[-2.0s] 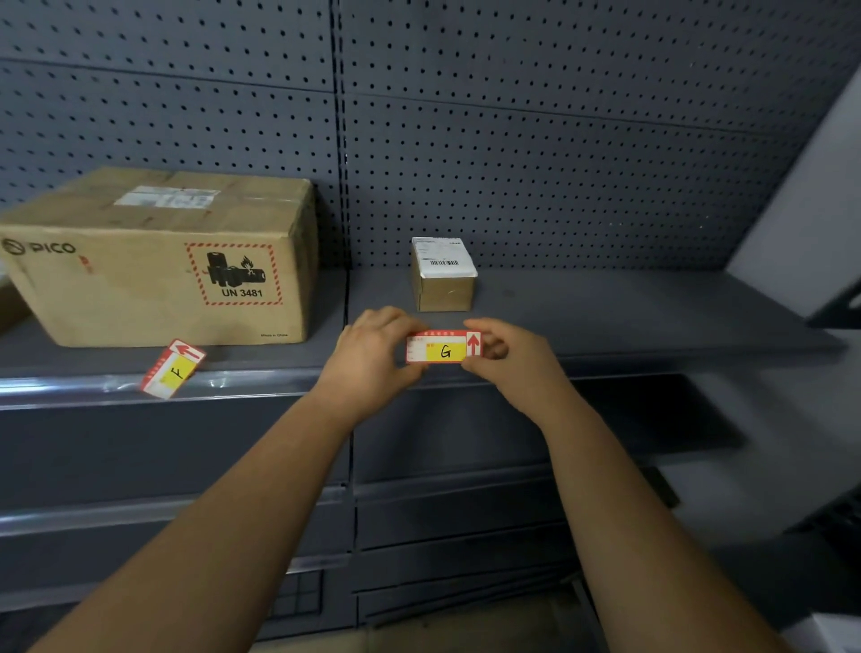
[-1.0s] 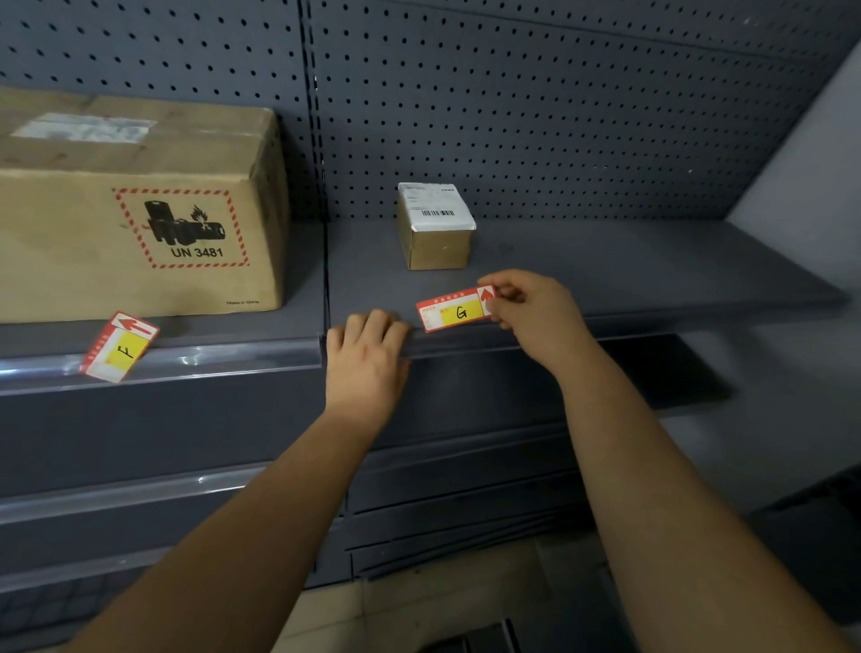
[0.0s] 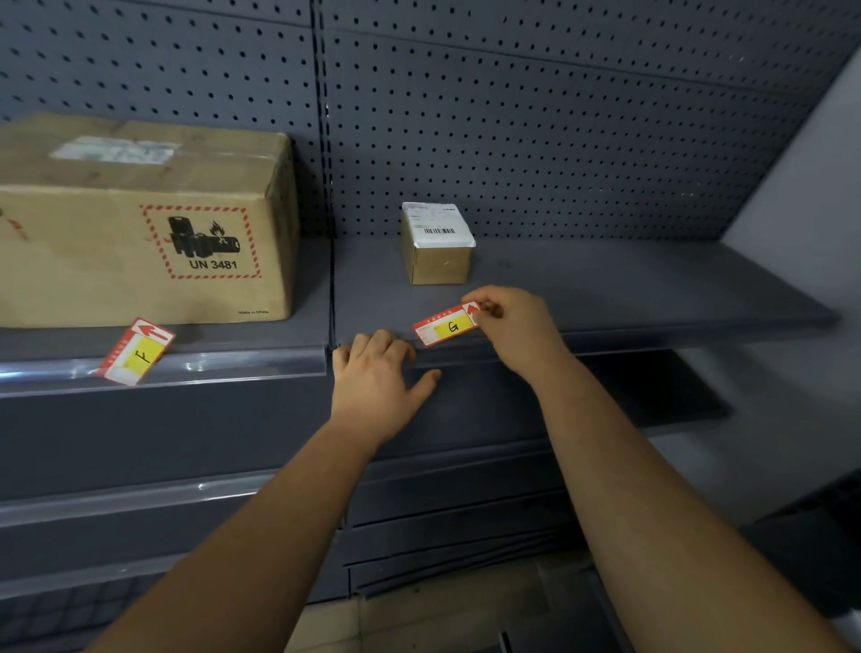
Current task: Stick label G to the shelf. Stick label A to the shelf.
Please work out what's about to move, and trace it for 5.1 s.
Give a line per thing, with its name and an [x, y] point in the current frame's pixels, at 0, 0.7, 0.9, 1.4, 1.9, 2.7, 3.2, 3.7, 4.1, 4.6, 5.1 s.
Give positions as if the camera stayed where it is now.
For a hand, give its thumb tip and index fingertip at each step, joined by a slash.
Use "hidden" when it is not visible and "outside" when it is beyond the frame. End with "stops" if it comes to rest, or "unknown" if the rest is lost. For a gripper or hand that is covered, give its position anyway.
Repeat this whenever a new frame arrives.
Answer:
left hand: [436, 366]/[411, 351] [388, 376]/[377, 348] [319, 408]/[310, 367] outside unknown
right hand: [477, 311]/[462, 300] [449, 341]/[452, 296] [365, 389]/[378, 336] outside outside unknown

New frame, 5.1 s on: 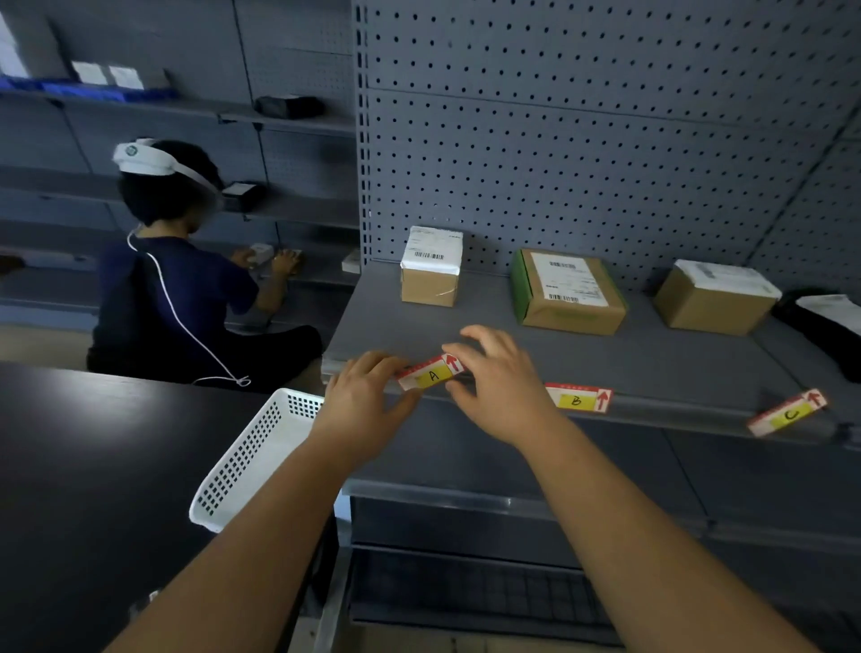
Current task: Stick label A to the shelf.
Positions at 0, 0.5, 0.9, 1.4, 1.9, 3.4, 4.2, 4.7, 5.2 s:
red and yellow label A: [430, 373] [439, 384] stops
left hand: [417, 389]/[409, 365] [426, 400]/[418, 373] [434, 400]/[427, 377] [431, 399]/[428, 376] [434, 401]/[430, 378] [571, 416]/[564, 390] [567, 412]/[561, 393] [564, 416]/[561, 394] [584, 426]/[574, 395]
right hand: [451, 380]/[447, 345] [463, 409]/[461, 369] [462, 411]/[461, 379] [451, 412]/[454, 371] [448, 417]/[453, 372] [605, 422]/[604, 387] [598, 425]/[601, 393] [597, 428]/[601, 393] [632, 441]/[636, 400]

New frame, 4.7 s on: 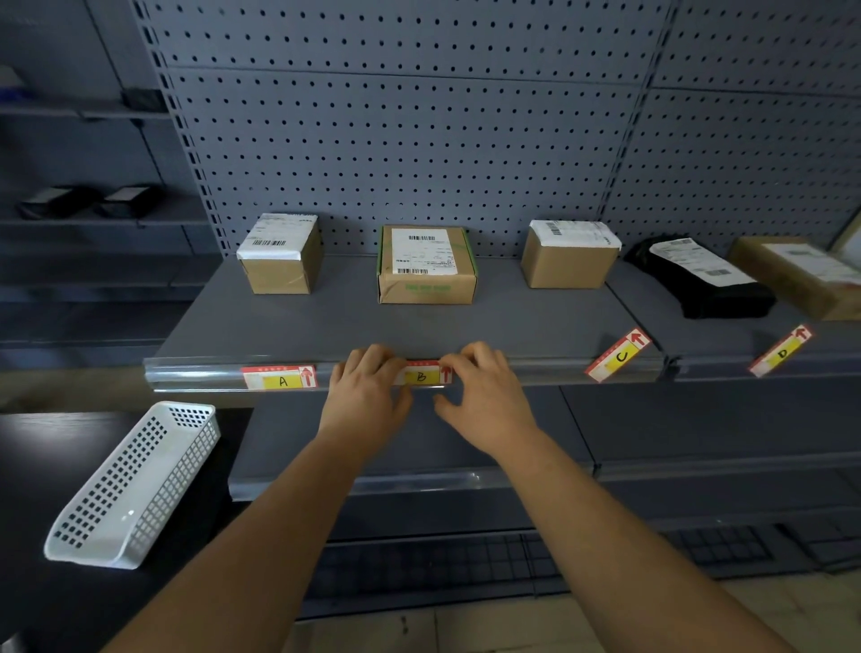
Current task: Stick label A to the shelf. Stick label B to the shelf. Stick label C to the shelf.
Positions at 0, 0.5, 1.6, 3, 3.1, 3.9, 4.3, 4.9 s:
red and yellow label C: [618, 354] [618, 354] [622, 355] [629, 370] stops
left hand: [404, 389]/[401, 368] [411, 397]/[406, 367] [604, 395]/[588, 368] [621, 387]/[606, 361] [626, 384]/[611, 361] [673, 396]/[652, 366] [774, 402]/[747, 371] [781, 384]/[761, 357]
right hand: [434, 397]/[440, 361] [461, 404]/[468, 363] [650, 367]/[642, 320] [659, 399]/[657, 354] [658, 399]/[655, 356] [731, 392]/[727, 357] [827, 398]/[814, 359] [814, 370]/[806, 324]

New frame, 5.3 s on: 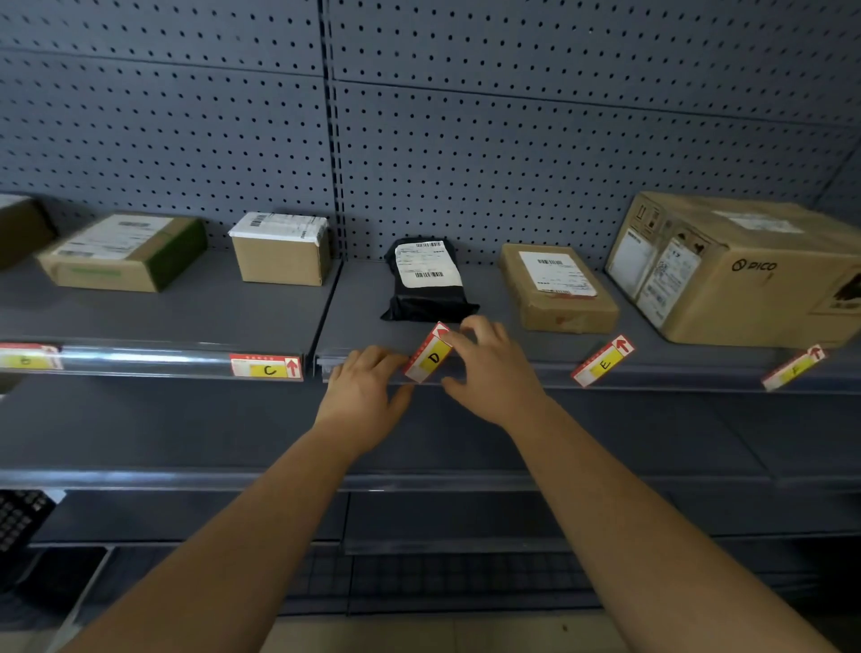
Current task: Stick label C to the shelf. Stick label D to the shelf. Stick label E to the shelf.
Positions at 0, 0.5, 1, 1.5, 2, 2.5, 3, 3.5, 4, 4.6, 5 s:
red and yellow label D: [429, 353] [444, 367] [444, 374] stops
red and yellow label E: [603, 361] [603, 361] [603, 361] [603, 361] [603, 361] [603, 361] [606, 375] stops
left hand: [406, 388]/[405, 361] [415, 383]/[411, 357] [424, 389]/[418, 363] [422, 389]/[419, 363] [512, 432]/[504, 396] [591, 388]/[581, 365] [605, 390]/[596, 363] [604, 391]/[592, 367] [635, 401]/[619, 369] [842, 495]/[804, 447] [829, 406]/[802, 377]
right hand: [446, 378]/[444, 330] [464, 386]/[466, 348] [457, 411]/[466, 360] [454, 412]/[465, 359] [589, 438]/[596, 405] [626, 372]/[620, 322] [640, 408]/[639, 361] [639, 405]/[635, 369] [662, 408]/[655, 370] outside outside

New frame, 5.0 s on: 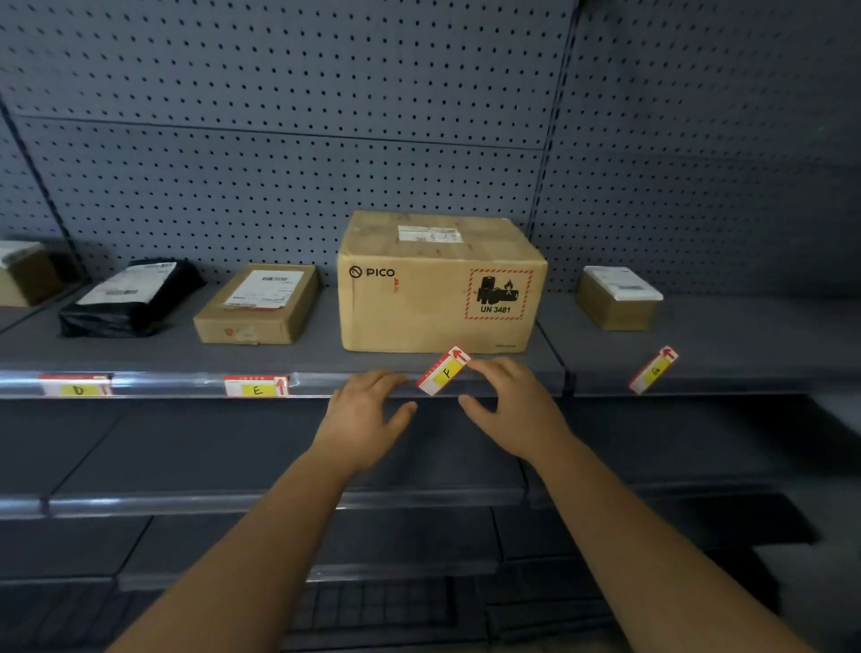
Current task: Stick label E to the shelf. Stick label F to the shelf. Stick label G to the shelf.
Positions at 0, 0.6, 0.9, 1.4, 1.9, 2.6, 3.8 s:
red and yellow label G: [654, 369] [654, 369] [654, 369] [654, 369] [654, 369] [648, 370] [653, 386]
red and yellow label F: [443, 370] [453, 382] stops
left hand: [411, 404]/[405, 377] [434, 390]/[426, 374] [440, 392]/[434, 372] [443, 392]/[438, 377] [558, 394]/[553, 377] [638, 393]/[633, 373] [652, 394]/[643, 374]
right hand: [464, 395]/[467, 359] [473, 408]/[472, 363] [475, 410]/[476, 369] [474, 408]/[476, 375] [635, 390]/[639, 365] [679, 383]/[675, 336] [674, 406]/[681, 372]

